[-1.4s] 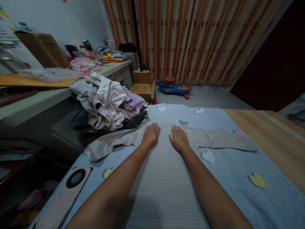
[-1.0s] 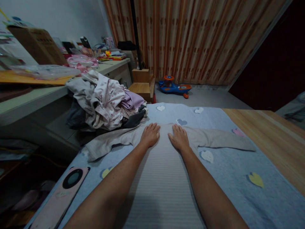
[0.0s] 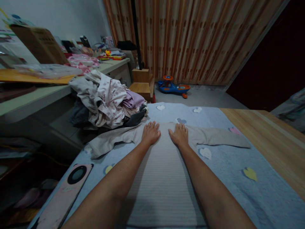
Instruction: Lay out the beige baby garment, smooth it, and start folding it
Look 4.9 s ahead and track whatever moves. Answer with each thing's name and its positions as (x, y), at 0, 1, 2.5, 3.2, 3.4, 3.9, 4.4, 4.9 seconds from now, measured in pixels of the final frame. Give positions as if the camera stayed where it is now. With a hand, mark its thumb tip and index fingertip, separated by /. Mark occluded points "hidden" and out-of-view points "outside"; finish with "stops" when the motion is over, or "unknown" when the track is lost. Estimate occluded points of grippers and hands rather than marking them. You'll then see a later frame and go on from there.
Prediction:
beige ribbed baby shirt: (164, 158) (164, 158) (172, 158) (171, 159) (168, 159) stops
right hand: (170, 130)/(177, 124) (181, 143)/(183, 134) (207, 142)/(205, 144) (204, 145)/(202, 144) (188, 146)/(190, 137) (183, 142)/(189, 134) (181, 133)/(186, 127) (178, 133)/(182, 126)

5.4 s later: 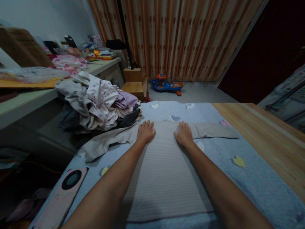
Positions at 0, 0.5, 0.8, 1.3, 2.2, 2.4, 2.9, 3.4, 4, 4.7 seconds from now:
left hand: (154, 129)/(154, 123) (151, 129)/(152, 125) (150, 130)/(151, 128) (148, 133)/(146, 127) (150, 131)/(148, 125) (148, 132)/(147, 126) (138, 143)/(142, 140) (150, 161)/(149, 149) (155, 166)/(153, 152) (154, 167)/(151, 152)
right hand: (175, 132)/(180, 123) (173, 136)/(179, 129) (173, 136)/(178, 129) (173, 136)/(178, 129) (173, 136)/(178, 129) (173, 136)/(178, 129) (173, 136)/(178, 130) (175, 137)/(174, 136) (159, 156)/(159, 146) (170, 151)/(175, 140)

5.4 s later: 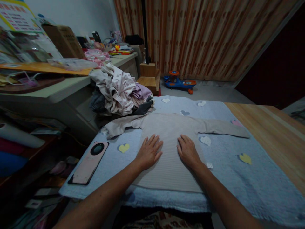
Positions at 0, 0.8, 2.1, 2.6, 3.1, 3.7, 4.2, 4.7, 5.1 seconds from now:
left hand: (161, 152)/(162, 142) (166, 165)/(167, 148) unknown
right hand: (179, 145)/(178, 139) (175, 153)/(172, 145) (175, 180)/(174, 155) (176, 169)/(174, 155) (178, 166)/(174, 155) stops

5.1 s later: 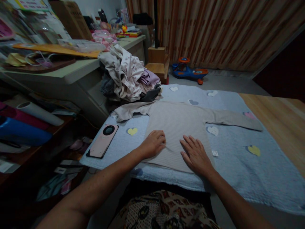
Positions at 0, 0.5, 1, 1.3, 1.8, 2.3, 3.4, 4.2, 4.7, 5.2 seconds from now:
left hand: (164, 146)/(166, 144) (160, 152)/(162, 139) (167, 151)/(168, 136) (170, 150)/(169, 135) (170, 144)/(170, 131) (164, 131)/(164, 123) (130, 112)/(130, 113) (149, 125)/(150, 119) (149, 141)/(148, 131) (151, 143)/(151, 135)
right hand: (183, 152)/(180, 141) (182, 151)/(185, 139) (173, 152)/(173, 138) (181, 143)/(181, 134) (190, 135)/(195, 127) (175, 126)/(177, 119) (179, 124)/(181, 118) (177, 125)/(177, 123) (165, 122)/(167, 113) (173, 109)/(171, 109)

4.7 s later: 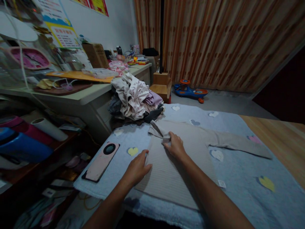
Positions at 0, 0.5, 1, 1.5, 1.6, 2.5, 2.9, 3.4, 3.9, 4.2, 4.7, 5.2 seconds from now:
beige ribbed baby shirt: (179, 155) (179, 155) (187, 155) stops
left hand: (149, 164)/(148, 152) (151, 166)/(151, 156) (168, 177)/(173, 163) (170, 137)/(169, 130) (172, 136)/(169, 128) (172, 130)/(170, 125) (172, 128)/(171, 123) (173, 136)/(172, 129) (169, 146)/(169, 139) (168, 155)/(169, 144) (169, 186)/(168, 163) (167, 150)/(169, 146)
right hand: (166, 143)/(169, 133) (174, 130)/(173, 130) (205, 135)/(206, 132) (210, 137)/(210, 134) (211, 138)/(211, 135) (211, 139)/(209, 136) (213, 136)/(212, 136) (213, 137)/(216, 137) (220, 142)/(230, 138) (187, 143)/(185, 139) (169, 152)/(168, 144) (168, 152)/(167, 143)

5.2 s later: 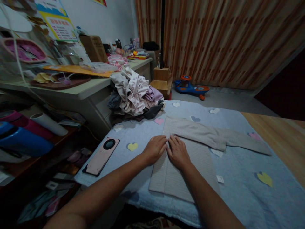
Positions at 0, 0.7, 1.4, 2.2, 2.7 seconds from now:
left hand: (166, 146)/(168, 142) (174, 127)/(171, 120) (173, 136)/(170, 128) (182, 136)/(180, 125) (176, 128)/(179, 124)
right hand: (168, 148)/(167, 139) (168, 148)/(168, 139) (193, 141)/(192, 138) (215, 143)/(215, 142) (183, 156)/(181, 156)

